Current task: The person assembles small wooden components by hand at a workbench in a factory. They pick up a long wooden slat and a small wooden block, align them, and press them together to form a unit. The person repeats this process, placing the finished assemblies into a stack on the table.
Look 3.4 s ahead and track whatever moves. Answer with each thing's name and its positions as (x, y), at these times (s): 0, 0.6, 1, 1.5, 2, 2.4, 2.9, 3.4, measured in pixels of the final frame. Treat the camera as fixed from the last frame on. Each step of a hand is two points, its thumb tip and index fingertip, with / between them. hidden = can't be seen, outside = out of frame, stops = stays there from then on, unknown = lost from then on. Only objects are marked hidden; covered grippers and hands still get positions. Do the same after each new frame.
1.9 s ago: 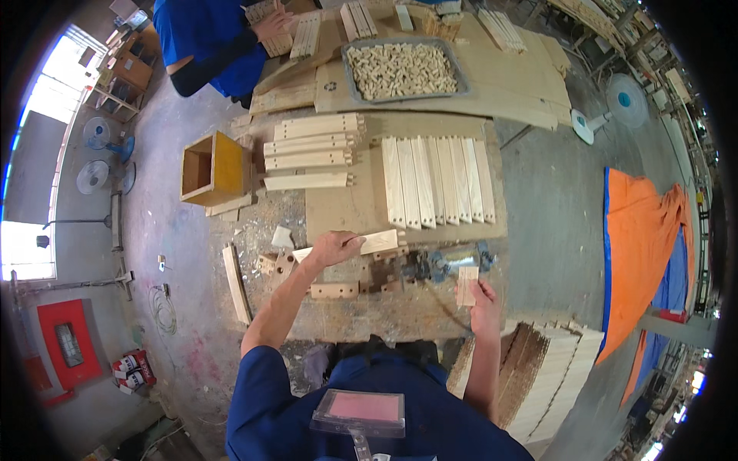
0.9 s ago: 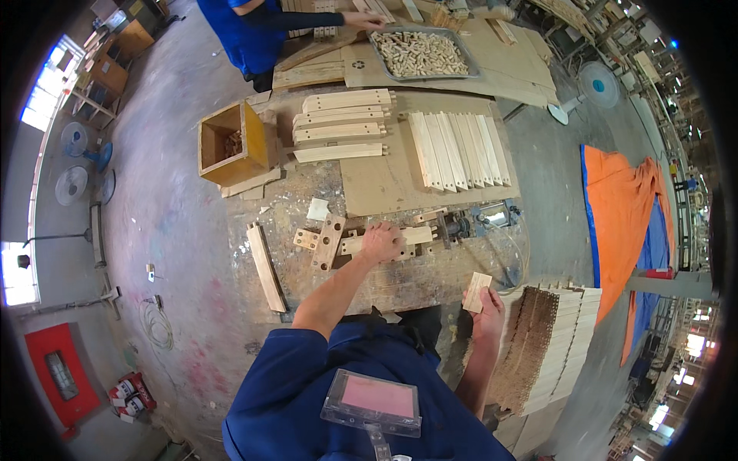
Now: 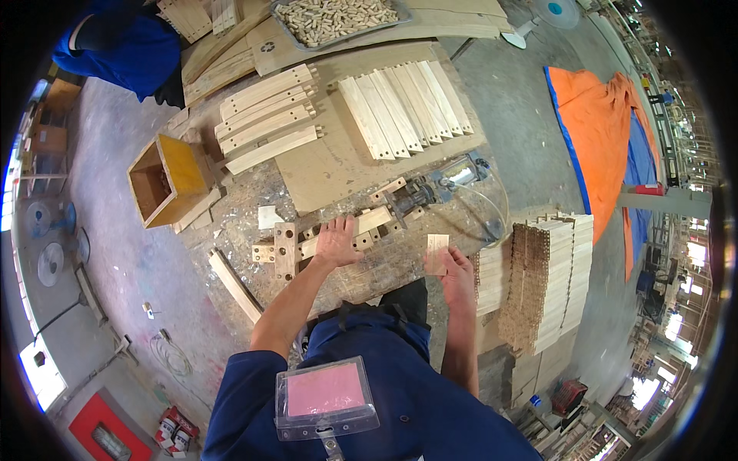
small wooden block: (436, 254) (420, 234) (419, 227) (418, 232) (425, 239) (445, 235) (447, 237) (456, 219)
long wooden slat with holes: (345, 232) (346, 226) (343, 224) (350, 222) (349, 228) (354, 219) (379, 237) (401, 219)
left hand: (361, 251)/(350, 215) (357, 247)/(348, 209) (356, 250)/(344, 207) (359, 248)/(347, 205) (363, 249)/(351, 212) (377, 232)/(368, 204) (394, 252)/(396, 221) (415, 231)/(413, 202)
right hand: (445, 248)/(436, 245) (425, 235)/(417, 233) (425, 233)/(417, 229) (423, 234)/(414, 230) (428, 240)/(418, 235) (453, 239)/(449, 233) (455, 233)/(446, 229) (463, 213)/(453, 211)

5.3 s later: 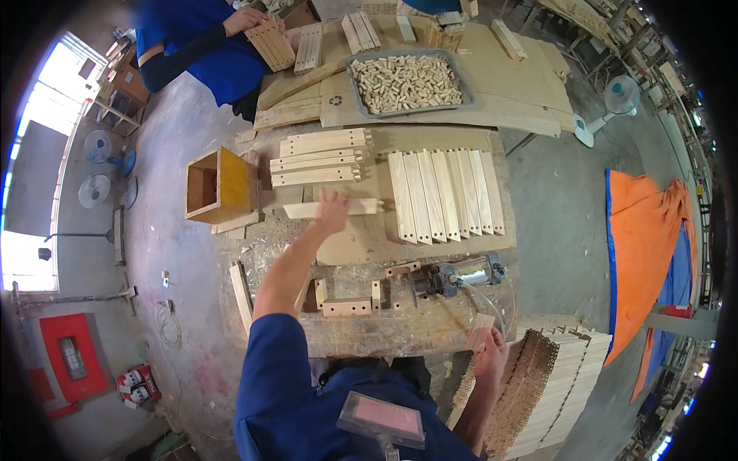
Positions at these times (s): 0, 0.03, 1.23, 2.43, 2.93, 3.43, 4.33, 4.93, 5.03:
small wooden block: (480, 332) (481, 335) (438, 343) (392, 341) (416, 338) (419, 333) (464, 332) (499, 343) (499, 342)
long wooden slat with holes: (332, 209) (345, 213) (355, 294) (356, 297) (362, 291) (360, 307) (418, 278) (441, 190) (447, 198)
left hand: (347, 216)/(353, 198) (355, 220)/(362, 202) (368, 317)/(373, 282) (366, 318)/(370, 283) (375, 313)/(375, 279) (372, 330)/(380, 307) (439, 286)/(435, 253) (464, 172)/(452, 150) (465, 184)/(453, 165)
right hand: (490, 330)/(487, 323) (488, 333)/(486, 326) (447, 342)/(443, 336) (397, 339)/(393, 336) (424, 336)/(418, 333) (426, 331)/(421, 327) (470, 333)/(465, 326) (506, 343)/(502, 339) (505, 341)/(501, 338)

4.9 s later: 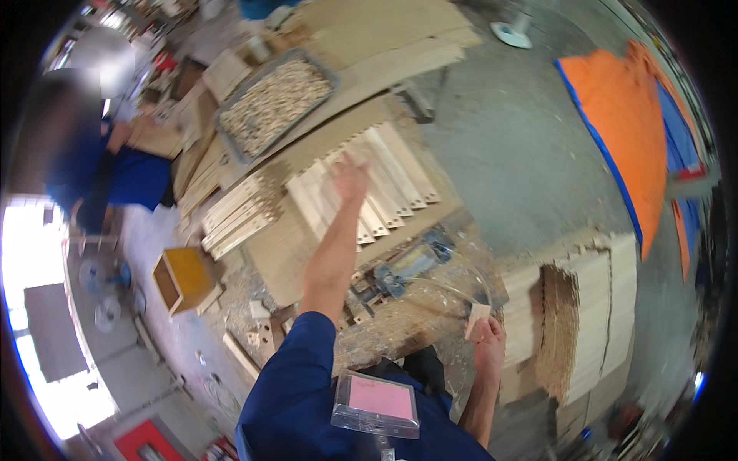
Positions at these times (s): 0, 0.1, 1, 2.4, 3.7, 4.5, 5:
small wooden block: (477, 320) (478, 318) (445, 340) (408, 360) (395, 356) (388, 352) (391, 335)
long wooden slat with holes: (243, 233) (243, 233) (251, 236) (320, 318) (325, 318) (325, 318) (325, 329)
left hand: (364, 162)/(341, 147) (371, 172)/(352, 159) (260, 238)/(261, 226) (321, 321)/(319, 315) (342, 337)/(325, 307) (341, 337)/(325, 308) (339, 343)/(333, 321)
right hand: (484, 318)/(479, 314) (483, 315)/(479, 312) (449, 338)/(445, 331) (410, 358)/(408, 352) (400, 354)/(397, 348) (391, 350)/(389, 344) (393, 331)/(393, 326)

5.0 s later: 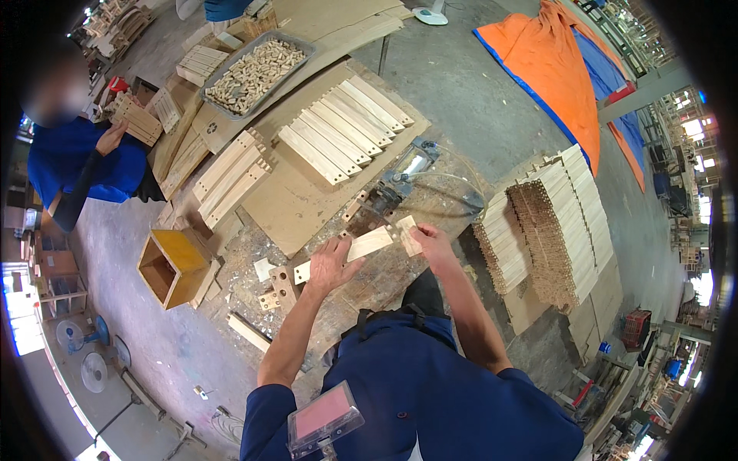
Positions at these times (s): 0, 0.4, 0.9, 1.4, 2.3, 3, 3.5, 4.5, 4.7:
small wooden block: (409, 235) (407, 229) (466, 181) (482, 185) (453, 214) (432, 238) (422, 234) (414, 237) (414, 239)
long wooden slat with holes: (343, 255) (347, 248) (374, 135) (355, 124) (346, 128) stops
long wooden slat with holes: (236, 196) (236, 196) (236, 196) (236, 196) (312, 222) (333, 257) (336, 263) (337, 260) (332, 257)
left hand: (363, 259)/(349, 240) (369, 253)/(357, 231) (381, 117)/(352, 104) (357, 109)/(338, 108) (322, 214)/(325, 202) (357, 267)/(327, 240) (358, 272)/(331, 248) (358, 270)/(334, 251) (349, 257)/(329, 245)
right hand: (411, 228)/(407, 227) (408, 222)/(403, 224) (469, 175)/(463, 175) (486, 181)/(481, 181) (458, 210)/(452, 208) (436, 233)/(432, 233) (425, 228)/(421, 227) (417, 231)/(412, 231) (416, 233)/(411, 232)

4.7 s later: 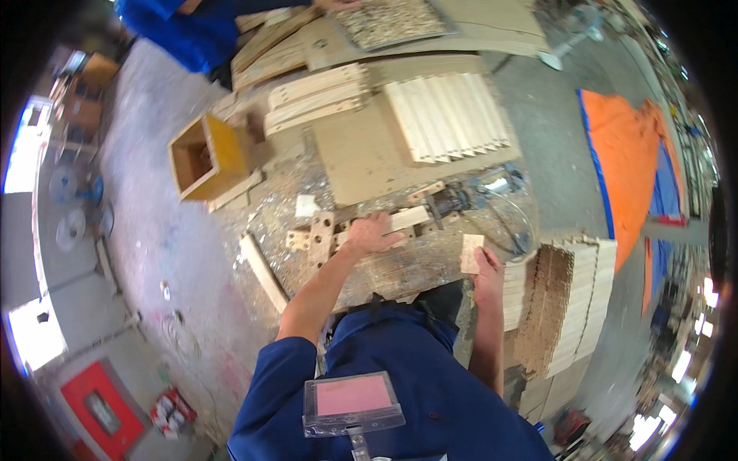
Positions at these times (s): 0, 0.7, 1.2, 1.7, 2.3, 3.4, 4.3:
small wooden block: (472, 254) (470, 252) (515, 239) (543, 241) (538, 226) (496, 252) (467, 230)
long wooden slat with holes: (382, 227) (408, 247) (460, 171) (472, 111) (462, 115) stops
long wooden slat with holes: (314, 116) (314, 116) (314, 116) (314, 116) (314, 116) (315, 130) (341, 147)
left hand: (402, 236)/(386, 215) (429, 259)/(422, 240) (475, 173)/(458, 149) (487, 105)/(474, 93) (429, 98)/(422, 90) (330, 144)/(317, 124) (339, 158)/(341, 140)
right hand: (478, 249)/(472, 246) (476, 247)/(468, 246) (522, 236)/(514, 232) (548, 238)/(541, 237) (544, 225)/(540, 224) (502, 250)/(496, 244) (473, 233)/(465, 233)

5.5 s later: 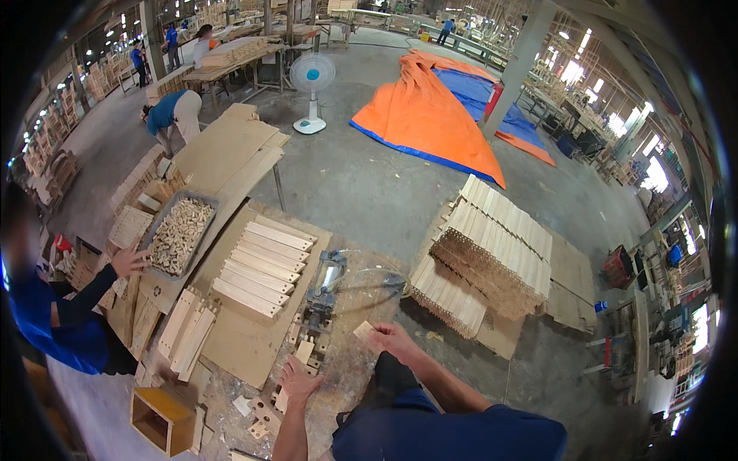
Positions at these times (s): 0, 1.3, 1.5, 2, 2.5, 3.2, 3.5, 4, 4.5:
small wooden block: (367, 335) (369, 339) (368, 343) (351, 330) (343, 318) (384, 256) (390, 259) (372, 257) (395, 300)
long wooden slat with holes: (294, 375) (291, 379) (291, 380) (290, 376) (303, 347) (279, 218) (284, 232) (273, 233) (273, 233)
long wooden slat with holes: hidden (195, 350) (195, 350) (195, 350) (195, 350) (195, 350) (195, 350) (195, 350) (214, 351)
left hand: (320, 373)/(287, 353) (319, 377)/(291, 360) (320, 378)/(292, 361) (311, 366)/(290, 352) (324, 349)/(310, 331) (271, 210)/(248, 213) (280, 223)/(266, 222) (263, 309)/(247, 306) (224, 341)/(203, 334)
right hand: (370, 334)/(365, 334) (370, 334)/(366, 335) (368, 336)/(364, 337) (352, 322)/(347, 323) (342, 312)/(338, 315) (385, 250)/(381, 253) (390, 253)/(388, 257) (373, 251)/(371, 255) (393, 295)/(390, 297)

